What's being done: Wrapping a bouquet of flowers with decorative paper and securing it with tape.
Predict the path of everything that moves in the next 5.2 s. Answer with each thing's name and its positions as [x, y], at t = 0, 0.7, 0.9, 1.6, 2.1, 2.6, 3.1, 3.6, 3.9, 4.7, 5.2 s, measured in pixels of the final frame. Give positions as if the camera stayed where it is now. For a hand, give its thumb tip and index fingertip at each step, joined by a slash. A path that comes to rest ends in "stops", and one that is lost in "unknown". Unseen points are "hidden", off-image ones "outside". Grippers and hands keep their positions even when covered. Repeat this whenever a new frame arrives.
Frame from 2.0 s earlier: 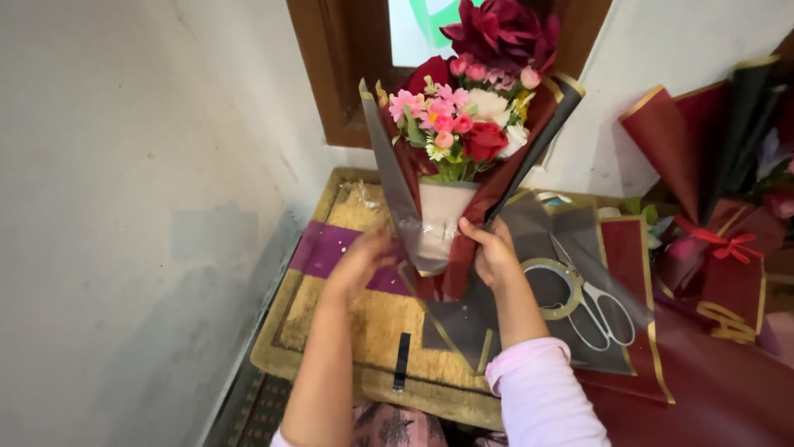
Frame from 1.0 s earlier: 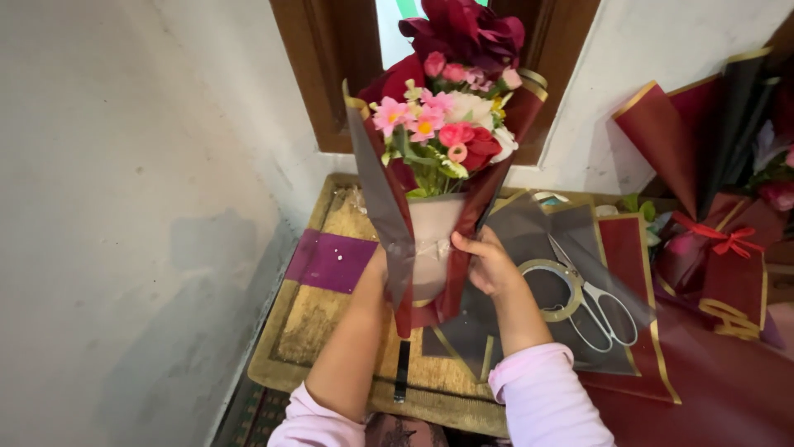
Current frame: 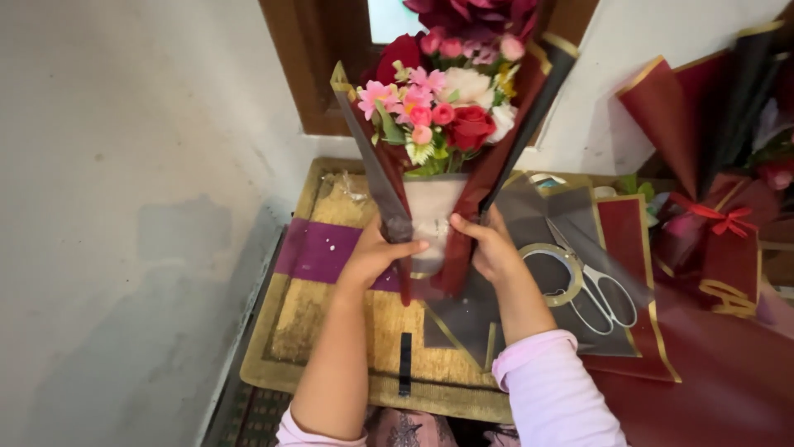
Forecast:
flower bouquet in maroon and gray wrapping: [444, 147] [452, 153] [457, 154] [448, 146] [447, 143] [438, 147] [434, 147] [424, 152] [423, 151] [442, 146] [447, 149]
left hand: [429, 253]/[408, 216] [424, 249]/[408, 207] [425, 248]/[409, 207] [371, 175]/[357, 185] [343, 154]/[342, 183] [297, 128]/[292, 152] [293, 78]/[277, 145] [253, 103]/[257, 108] [279, 134]/[289, 123] [387, 194]/[372, 199] [425, 259]/[412, 219]
right hand: [452, 221]/[466, 191] [452, 238]/[470, 192] [453, 236]/[471, 193] [445, 233]/[468, 191] [443, 227]/[470, 186] [439, 229]/[467, 187] [441, 229]/[459, 195] [436, 234]/[461, 190] [442, 231]/[465, 187] [444, 232]/[466, 189] [446, 237]/[463, 192]

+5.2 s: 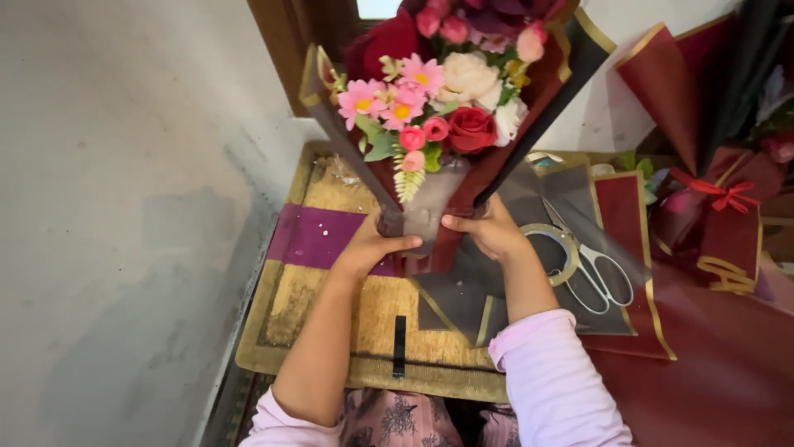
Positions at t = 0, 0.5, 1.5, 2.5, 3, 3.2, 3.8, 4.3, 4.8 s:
flower bouquet in maroon and gray wrapping: [444, 134] [452, 134] [448, 124] [438, 129] [457, 138] [467, 142] [466, 137] [401, 100] [360, 110]
left hand: [423, 249]/[409, 208] [425, 247]/[411, 204] [419, 229]/[394, 188] [416, 228]/[382, 192] [417, 233]/[386, 178] [418, 234]/[391, 182] [414, 231]/[388, 178] [448, 225]/[396, 170] [393, 215]/[367, 175]
right hand: [444, 226]/[462, 179] [444, 239]/[458, 182] [453, 207]/[472, 168] [442, 214]/[464, 174] [450, 217]/[471, 177] [458, 219]/[477, 183] [447, 222]/[468, 181] [405, 203]/[457, 156] [453, 188]/[467, 156]

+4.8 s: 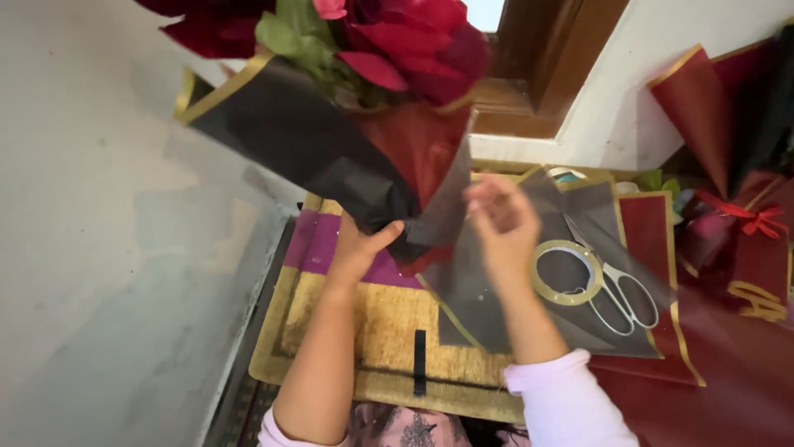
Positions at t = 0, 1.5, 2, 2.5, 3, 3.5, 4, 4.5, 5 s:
flower bouquet in maroon and gray wrapping: [372, 124] [460, 156] [454, 157] [456, 150] [452, 150] [451, 145] [438, 140] [422, 142] [424, 144]
left hand: [405, 232]/[378, 190] [468, 145]/[459, 131] [463, 158]/[454, 158] [468, 141]/[449, 138] [468, 150]/[438, 149] [475, 149]/[473, 135] [432, 231]/[405, 221] [433, 238]/[409, 217] [432, 242]/[414, 219]
right hand: [469, 207]/[484, 175] [469, 229]/[481, 199] [468, 228]/[482, 199] [468, 224]/[481, 189] [452, 229]/[474, 194] [453, 228]/[476, 192] [460, 224]/[481, 192] [448, 243]/[459, 206] [452, 239]/[457, 212]

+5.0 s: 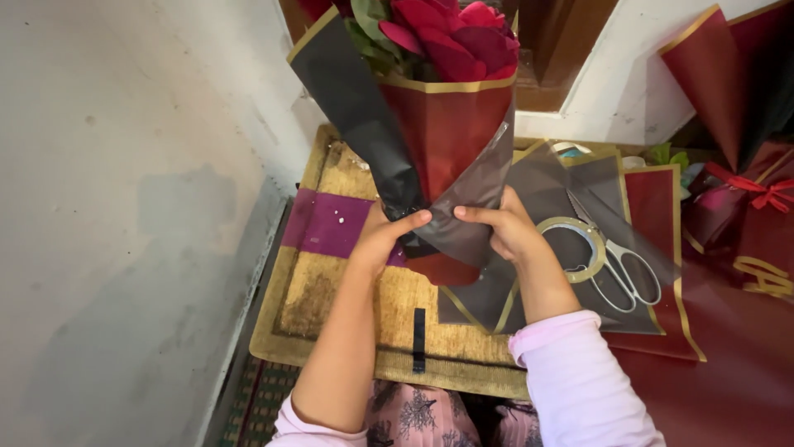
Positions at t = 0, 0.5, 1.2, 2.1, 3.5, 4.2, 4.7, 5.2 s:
flower bouquet in maroon and gray wrapping: [428, 118] [431, 115] [424, 160] [463, 227] [455, 245] [450, 250] [452, 244] [451, 238]
left hand: [435, 219]/[418, 197] [431, 212]/[406, 183] [479, 242]/[416, 200] [427, 268]/[413, 257] [353, 172]/[348, 167] [344, 194]/[362, 161] [359, 207]/[359, 171] [353, 203]/[349, 163]
right hand: [455, 217]/[461, 190] [448, 206]/[471, 178] [434, 309]/[464, 251] [486, 285]/[532, 255] [439, 338]/[434, 292] [437, 340]/[430, 292] [442, 341]/[431, 290] [437, 335]/[429, 283]

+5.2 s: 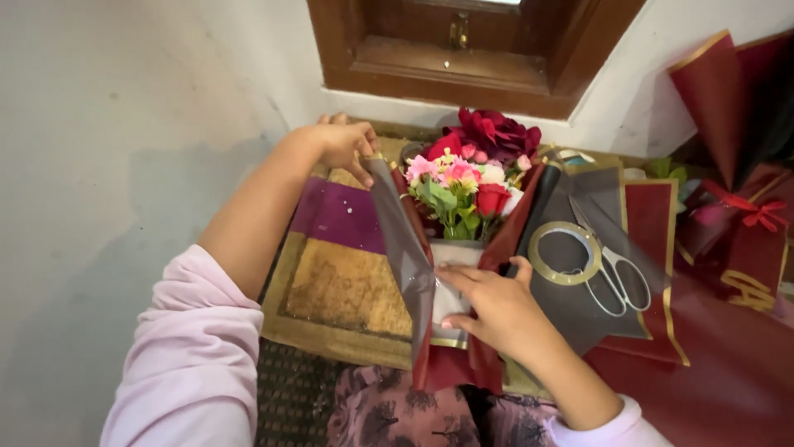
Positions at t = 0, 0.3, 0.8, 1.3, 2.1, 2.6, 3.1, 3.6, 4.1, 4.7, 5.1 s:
flower bouquet in maroon and gray wrapping: [463, 233] [463, 237] [463, 240] [462, 241] [464, 247] [460, 251] [463, 244] [463, 241] [463, 243] [461, 243] [466, 247]
left hand: [368, 193]/[365, 154] [385, 160]/[393, 150] [405, 168]/[396, 168] [390, 169]/[381, 165] [459, 328]/[450, 294] [453, 320]/[451, 290] [456, 319]/[453, 288] [453, 311]/[453, 291] [446, 299]/[449, 298] [501, 296]/[476, 290] [487, 288]/[477, 288]
right hand: [446, 324]/[440, 274] [447, 328]/[438, 279] [447, 331]/[440, 283] [449, 331]/[443, 277] [486, 323]/[471, 300] [492, 325]/[471, 294] [474, 313]/[468, 288] [484, 325]/[471, 295] [486, 323]/[473, 294] [549, 180]/[548, 174] [553, 174]/[552, 178]

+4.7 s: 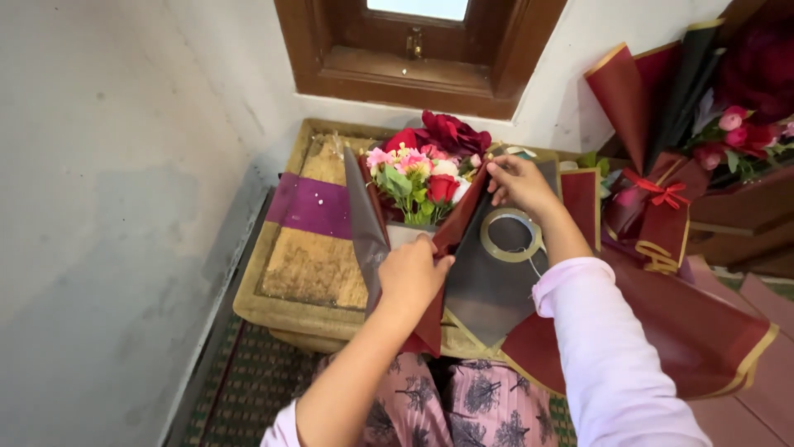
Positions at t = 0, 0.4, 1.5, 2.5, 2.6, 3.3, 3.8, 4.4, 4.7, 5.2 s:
left hand: [449, 262]/[429, 259] [437, 257]/[430, 259] [459, 246]/[447, 247] [466, 244]/[469, 253] [465, 242]/[468, 251] [465, 253]/[470, 264] [466, 253]/[468, 259] [389, 261]/[391, 254] [401, 266]/[396, 258] [504, 336]/[500, 314]
right hand: [491, 164]/[491, 161] [493, 159]/[494, 163] [494, 159]/[494, 162] [523, 185]/[509, 168] [519, 188]/[505, 180] [517, 178]/[511, 182] [520, 179]/[510, 180] [439, 251]/[431, 242] [438, 256]/[437, 251] [523, 253]/[532, 251]

